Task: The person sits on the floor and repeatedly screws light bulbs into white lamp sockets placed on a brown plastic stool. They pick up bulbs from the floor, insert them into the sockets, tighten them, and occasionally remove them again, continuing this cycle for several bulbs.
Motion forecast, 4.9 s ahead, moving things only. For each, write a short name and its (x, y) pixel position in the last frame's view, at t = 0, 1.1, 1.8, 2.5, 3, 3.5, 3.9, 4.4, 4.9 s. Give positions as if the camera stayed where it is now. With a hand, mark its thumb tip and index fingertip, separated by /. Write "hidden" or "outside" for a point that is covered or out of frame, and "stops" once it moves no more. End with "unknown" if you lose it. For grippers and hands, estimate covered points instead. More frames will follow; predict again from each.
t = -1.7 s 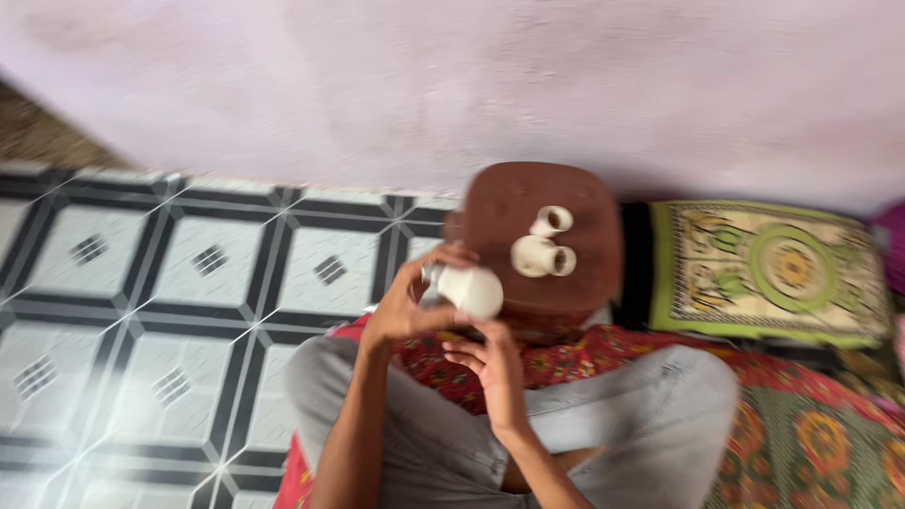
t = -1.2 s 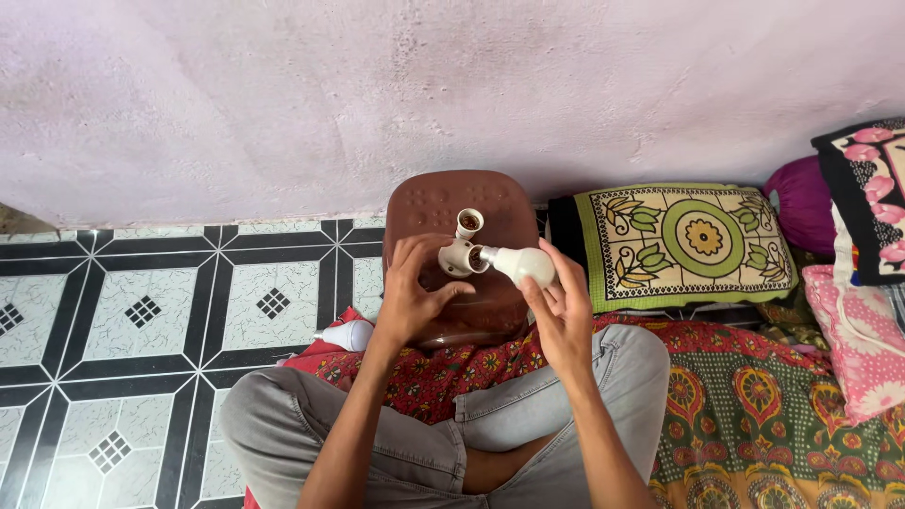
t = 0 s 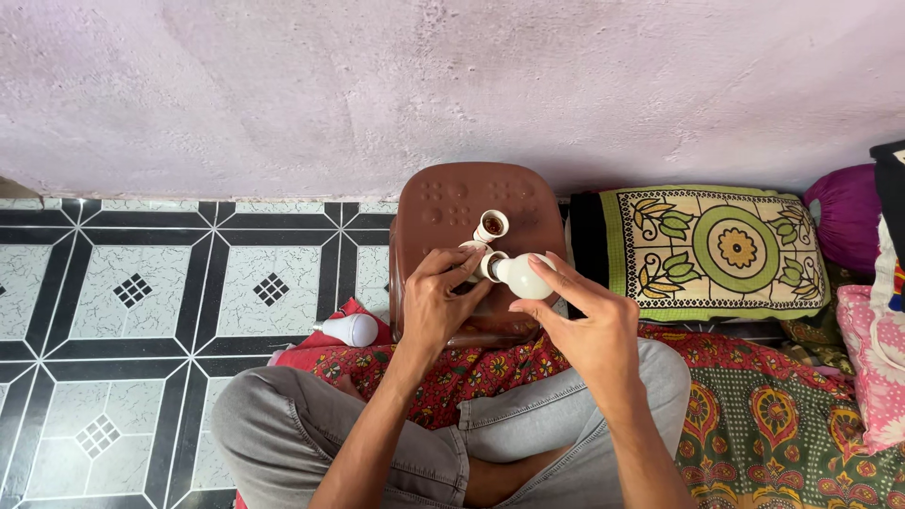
large white LED bulb: (351, 329) (351, 329) (351, 329) (351, 329) (329, 332) (567, 280) (554, 202) (529, 204) (518, 205)
left hand: (487, 280)/(483, 249) (487, 279)/(484, 247) (498, 283)/(480, 249) (333, 262)/(322, 241) (289, 258)/(292, 250) (395, 243)/(395, 223) (495, 253)/(502, 200) (494, 247)/(497, 214) (495, 248)/(494, 218)
right hand: (518, 304)/(538, 257) (512, 309)/(535, 252) (513, 307)/(566, 238) (400, 366)/(404, 341) (338, 352)/(333, 316) (561, 312)/(636, 252) (544, 220)/(568, 164) (533, 229)/(519, 168) (559, 222)/(501, 181)

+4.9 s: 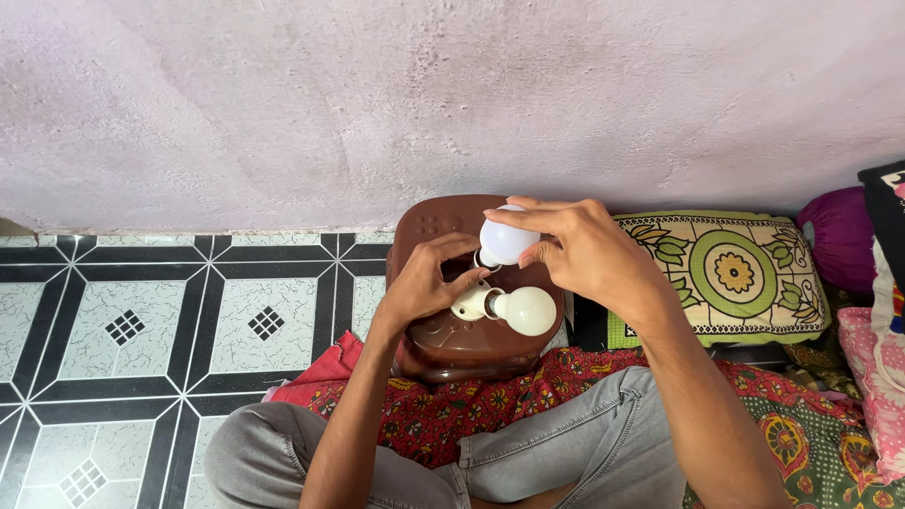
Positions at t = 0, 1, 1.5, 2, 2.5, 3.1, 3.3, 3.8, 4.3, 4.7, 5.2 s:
small cream light bulb: (526, 310) (526, 310) (526, 310) (526, 310) (530, 307) (526, 307) (526, 305) (558, 314) (580, 344) (568, 348) (599, 379)
large white LED bulb: (506, 236) (531, 236) (530, 234) (539, 230) stops
left hand: (486, 277)/(484, 247) (485, 276)/(489, 239) (484, 276)/(490, 242) (462, 254)/(466, 239) (504, 331)/(487, 279) (489, 314)/(484, 281) (488, 313)/(485, 282) (493, 312)/(486, 283) (508, 322)/(489, 281) (489, 289)/(485, 271) (494, 269)/(510, 229)
right hand: (547, 252)/(489, 213) (531, 261)/(536, 188) (540, 259)/(545, 192) (608, 261)/(619, 235) (523, 328)/(549, 289) (510, 326)/(532, 281) (514, 327)/(532, 280) (557, 333)/(581, 301) (577, 346)/(576, 326) (566, 342)/(569, 315) (585, 232)/(607, 190)

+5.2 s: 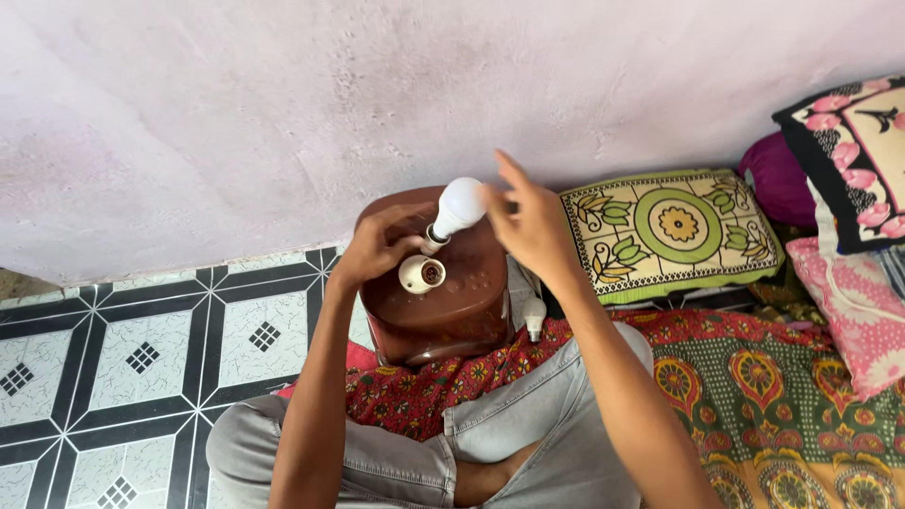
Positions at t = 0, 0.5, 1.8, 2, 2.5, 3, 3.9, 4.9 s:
large white LED bulb: (460, 206) (456, 207) (475, 265) (466, 273) (459, 296) (454, 297) (447, 297) (390, 292)
left hand: (423, 244)/(430, 206) (432, 257)/(435, 225) (438, 299)/(414, 262) (439, 295)/(423, 266) (424, 296)/(416, 264) (422, 295)/(418, 262) (426, 300)/(426, 259) (413, 311)/(381, 248)
right hand: (484, 194)/(501, 157) (441, 223)/(450, 173) (471, 293)/(481, 241) (459, 304)/(463, 255) (449, 326)/(446, 284) (437, 325)/(444, 272) (415, 342)/(459, 259) (435, 296)/(436, 267)

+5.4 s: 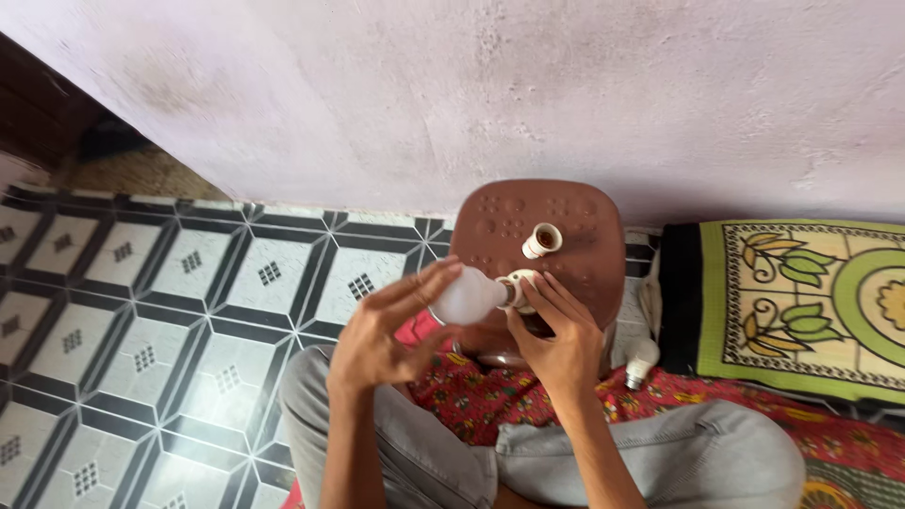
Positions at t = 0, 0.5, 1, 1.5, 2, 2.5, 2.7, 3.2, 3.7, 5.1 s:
small cream light bulb: (641, 361) (641, 361) (641, 361) (641, 361) (641, 361) (641, 361) (641, 361) (641, 361) (662, 343) (643, 316)
large white LED bulb: (467, 296) (463, 293) (370, 257) (414, 291) (439, 305) (430, 309) stops
left hand: (459, 327)/(457, 267) (471, 327)/(446, 260) (386, 259)/(353, 252) (429, 300)/(403, 279) (440, 322)/(407, 294) (443, 301)/(423, 281) (436, 286)/(426, 274) (628, 416)/(639, 405) (660, 373)/(679, 342) (525, 246)/(524, 213)
right hand: (514, 310)/(525, 281) (511, 305)/(524, 278) (502, 299)/(516, 274) (502, 295)/(513, 268) (501, 294)/(516, 270) (516, 300)/(532, 273) (522, 309)/(553, 273) (713, 337)/(719, 331) (748, 336)/(752, 325) (675, 312)/(639, 285)

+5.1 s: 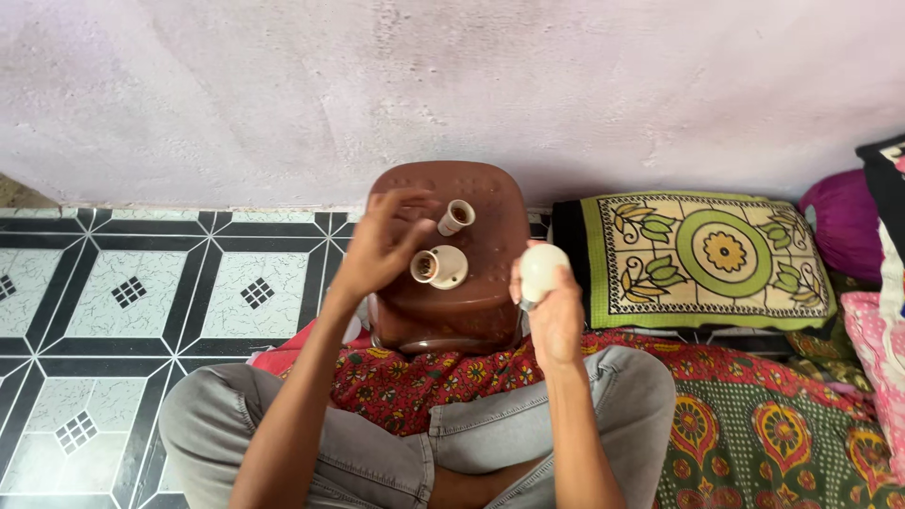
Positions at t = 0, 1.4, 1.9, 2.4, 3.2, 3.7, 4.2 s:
small cream light bulb: (542, 273) (469, 191) (460, 198) (445, 198) (459, 193) (476, 206) (458, 196)
left hand: (431, 225)/(427, 194) (445, 236)/(448, 201) (442, 235)/(448, 202) (435, 231)/(446, 203) (433, 232)/(442, 193) (441, 236)/(446, 201) (420, 208)/(422, 178)
right hand: (566, 266)/(534, 249) (478, 203)/(488, 167) (461, 223)/(464, 185) (447, 217)/(451, 179) (436, 228)/(482, 155) (447, 235)/(486, 177) (434, 233)/(468, 163)

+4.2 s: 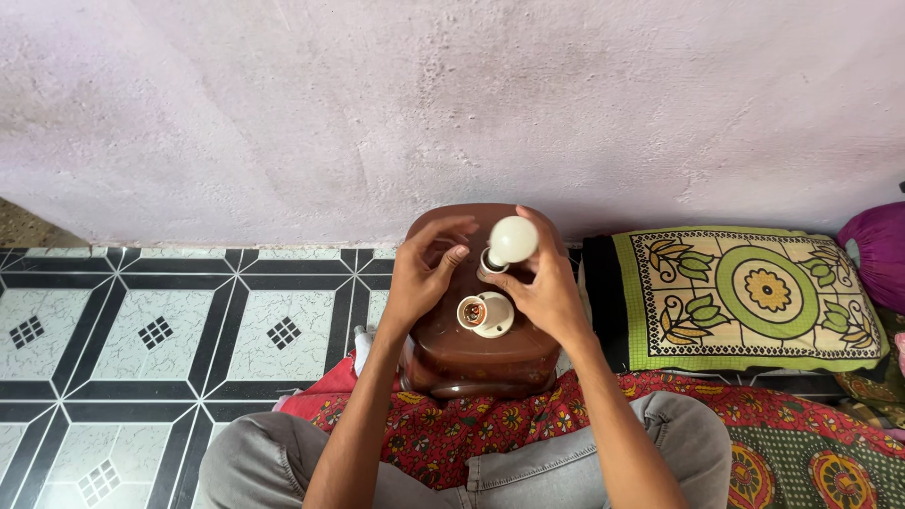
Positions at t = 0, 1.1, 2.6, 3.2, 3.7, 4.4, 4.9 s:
small cream light bulb: (511, 240) (489, 249) (340, 336) (329, 350) hidden hidden hidden
large white LED bulb: (363, 349) (363, 349) (363, 349) (363, 346) (392, 334) (436, 288) (440, 288)
left hand: (468, 250)/(470, 220) (492, 274)/(493, 227) (349, 328)/(325, 318) (344, 302)/(327, 278) (392, 385)/(404, 279) (441, 311)/(422, 249) (448, 326)/(434, 251)
right hand: (482, 276)/(518, 206) (475, 275)/(490, 249) (342, 388)/(342, 376) (354, 375)/(349, 347) (381, 354)/(425, 304) (509, 319)/(524, 285) (489, 321)/(501, 288)

